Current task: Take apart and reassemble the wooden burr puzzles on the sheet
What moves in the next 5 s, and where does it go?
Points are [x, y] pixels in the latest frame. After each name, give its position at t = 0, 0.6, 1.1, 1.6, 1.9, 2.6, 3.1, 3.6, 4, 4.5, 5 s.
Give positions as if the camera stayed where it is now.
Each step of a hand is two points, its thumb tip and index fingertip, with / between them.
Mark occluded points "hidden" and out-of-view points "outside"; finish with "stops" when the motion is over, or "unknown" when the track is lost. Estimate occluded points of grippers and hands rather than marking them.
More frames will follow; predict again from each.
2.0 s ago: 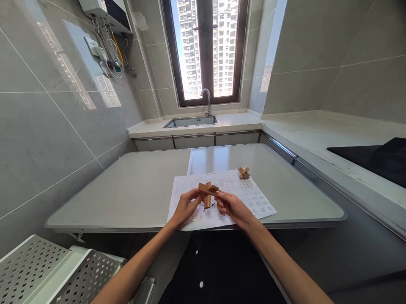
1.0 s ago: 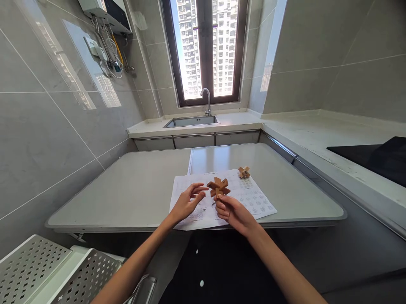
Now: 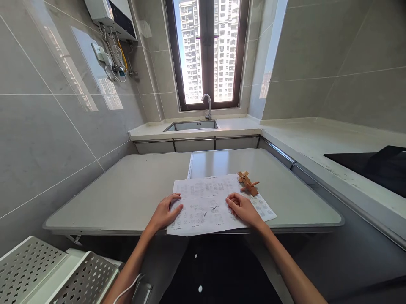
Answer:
light wooden burr puzzle: [243, 177] [243, 177] [243, 177] [243, 177] [243, 177] [243, 177] [242, 176] [223, 170] [210, 172] [209, 176] [207, 177]
left hand: [183, 205]/[182, 199] [177, 199]/[178, 198] [176, 199]/[178, 198] [176, 199]/[177, 199] [178, 197]/[179, 197] [220, 174]/[220, 177] [238, 172]/[239, 170] [219, 166]/[219, 168] [205, 173]/[205, 172] [207, 175]/[208, 168] [204, 173]/[209, 170]

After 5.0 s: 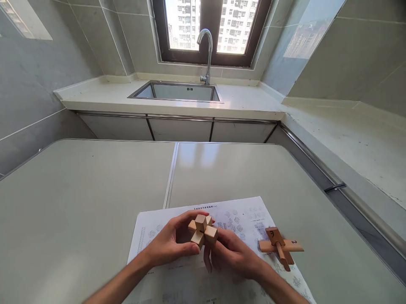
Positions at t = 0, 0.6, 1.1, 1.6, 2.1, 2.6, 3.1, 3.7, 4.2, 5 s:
light wooden burr puzzle: [202, 231] [205, 235] [205, 227] [204, 222] [204, 216] [205, 214] [204, 218] [201, 224] [200, 222] [191, 208]
left hand: [202, 250]/[209, 217] [204, 258]/[210, 218] [209, 246]/[205, 213] [209, 241]/[205, 211] [198, 231]/[200, 211] [201, 229]/[201, 220] [197, 224]/[202, 220] [196, 223]/[203, 219] [195, 224]/[202, 222] [181, 205]/[173, 215]
right hand: [207, 237]/[203, 253] [206, 240]/[216, 256] [209, 233]/[208, 230] [210, 230]/[208, 226] [214, 224]/[212, 220] [214, 222]/[213, 219] [214, 224]/[211, 221] [211, 230]/[208, 233] [205, 239]/[207, 236] [217, 222]/[224, 227]

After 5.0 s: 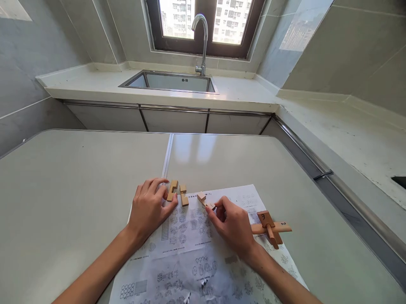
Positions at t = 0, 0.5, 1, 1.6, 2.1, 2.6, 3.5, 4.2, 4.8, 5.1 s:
light wooden burr puzzle: [184, 196] [184, 198] [189, 210] [188, 213] [187, 216] [187, 215] [183, 207] [177, 198] [172, 196] [168, 192]
left hand: [173, 193]/[166, 202] [188, 208]/[185, 187] [192, 219]/[191, 198] [192, 222]/[192, 200] [193, 229]/[196, 203] [193, 226]/[196, 206] [187, 210]/[192, 197] [183, 200]/[181, 190] [176, 194]/[177, 188] [172, 191]/[173, 184]
right hand: [209, 208]/[216, 213] [206, 210]/[214, 214] [203, 217]/[208, 217] [200, 223]/[201, 218] [199, 223]/[199, 222] [201, 224]/[195, 220] [204, 222]/[197, 216] [203, 223]/[197, 220] stops

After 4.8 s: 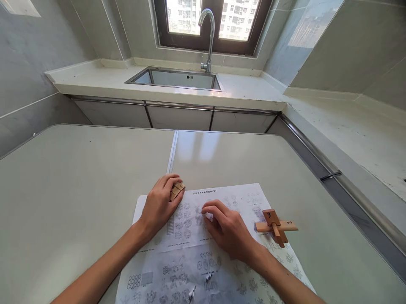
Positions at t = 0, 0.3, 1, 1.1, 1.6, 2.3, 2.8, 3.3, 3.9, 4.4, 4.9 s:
light wooden burr puzzle: [177, 191] [173, 187] [168, 187] [167, 187] [164, 187] stops
brown notched wooden puzzle slat: [276, 227] [276, 227] [276, 227] [276, 227] [276, 227] [262, 208] [198, 210] [196, 207] [200, 214] [202, 213] [207, 203]
brown slotted wooden puzzle slat: hidden hidden hidden hidden hidden hidden hidden hidden [190, 219] [186, 218] [188, 207]
brown slotted wooden puzzle slat: hidden hidden hidden hidden hidden hidden hidden hidden [201, 217] [202, 216] [202, 202]
left hand: [181, 189]/[183, 183] [177, 186]/[178, 179] [182, 193]/[184, 183] [185, 197]/[188, 188] [193, 214]/[200, 207] [201, 227]/[207, 218] [205, 238]/[197, 190] [204, 227]/[194, 190] [209, 233]/[200, 190] [213, 242]/[200, 190] [206, 223]/[208, 223]
right hand: [208, 218]/[203, 217] [209, 218]/[203, 217] [226, 231]/[216, 226] [246, 239]/[236, 232] [312, 221]/[314, 216] [272, 213]/[266, 209] [208, 212]/[204, 208] [202, 208]/[200, 206] [211, 204]/[215, 217] [210, 206]/[212, 220] [213, 199]/[213, 214]

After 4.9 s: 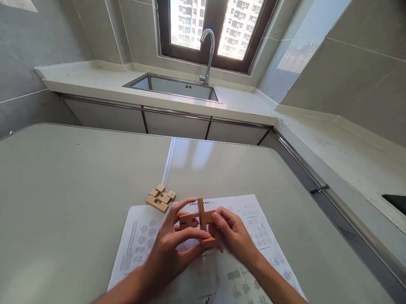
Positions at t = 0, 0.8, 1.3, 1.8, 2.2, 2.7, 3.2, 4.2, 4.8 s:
brown notched wooden puzzle slat: [207, 217] [217, 195] [218, 199] [210, 208] [203, 222] [203, 231] [206, 227] [198, 215] [199, 214]
brown slotted wooden puzzle slat: [188, 222] [194, 224] [195, 214] [185, 210] [178, 207] stops
brown slotted wooden puzzle slat: [202, 216] [219, 197] [221, 201] [216, 210] [210, 225] [212, 235] [230, 230] [211, 226] [205, 229]
left hand: [207, 240]/[210, 241] [193, 222]/[198, 212] [192, 218]/[200, 209] [186, 215]/[194, 208] [192, 221]/[200, 208] [196, 229]/[203, 222] [199, 229]/[200, 226] [192, 222]/[197, 215] [196, 236]/[203, 228]
right hand: [214, 213]/[214, 229] [229, 198]/[226, 207] [233, 196]/[225, 208] [229, 204]/[218, 205] [222, 219]/[202, 214] [218, 229]/[206, 223] [230, 217]/[224, 219] [213, 211]/[213, 215] [214, 216]/[209, 215]

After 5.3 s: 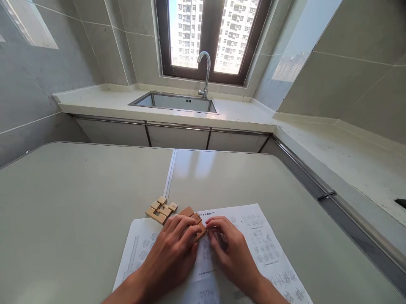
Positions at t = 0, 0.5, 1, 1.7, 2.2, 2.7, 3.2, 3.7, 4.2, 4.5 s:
light wooden burr puzzle: [161, 209] [161, 209] [161, 209] [161, 209] [161, 209] [161, 209] [161, 209] [159, 211] [157, 212] [155, 215]
brown notched wooden puzzle slat: [197, 219] [183, 228] stops
brown slotted wooden puzzle slat: [200, 231] [188, 238] stops
left hand: [192, 237]/[204, 235] [192, 248]/[186, 273] [202, 263]/[181, 284] [167, 218]/[149, 239] [136, 186]/[137, 183] [145, 193]/[146, 191] [148, 195]/[149, 193] [159, 213]/[160, 196] [160, 226]/[162, 199] [154, 230]/[158, 200]
right hand: [213, 233]/[206, 231] [221, 241]/[216, 253] [219, 251]/[221, 264] [224, 255]/[226, 268] [220, 270]/[223, 283] [222, 267]/[224, 278] [222, 264]/[222, 277] [222, 264]/[220, 278] [221, 265]/[217, 276] [219, 266]/[215, 277]

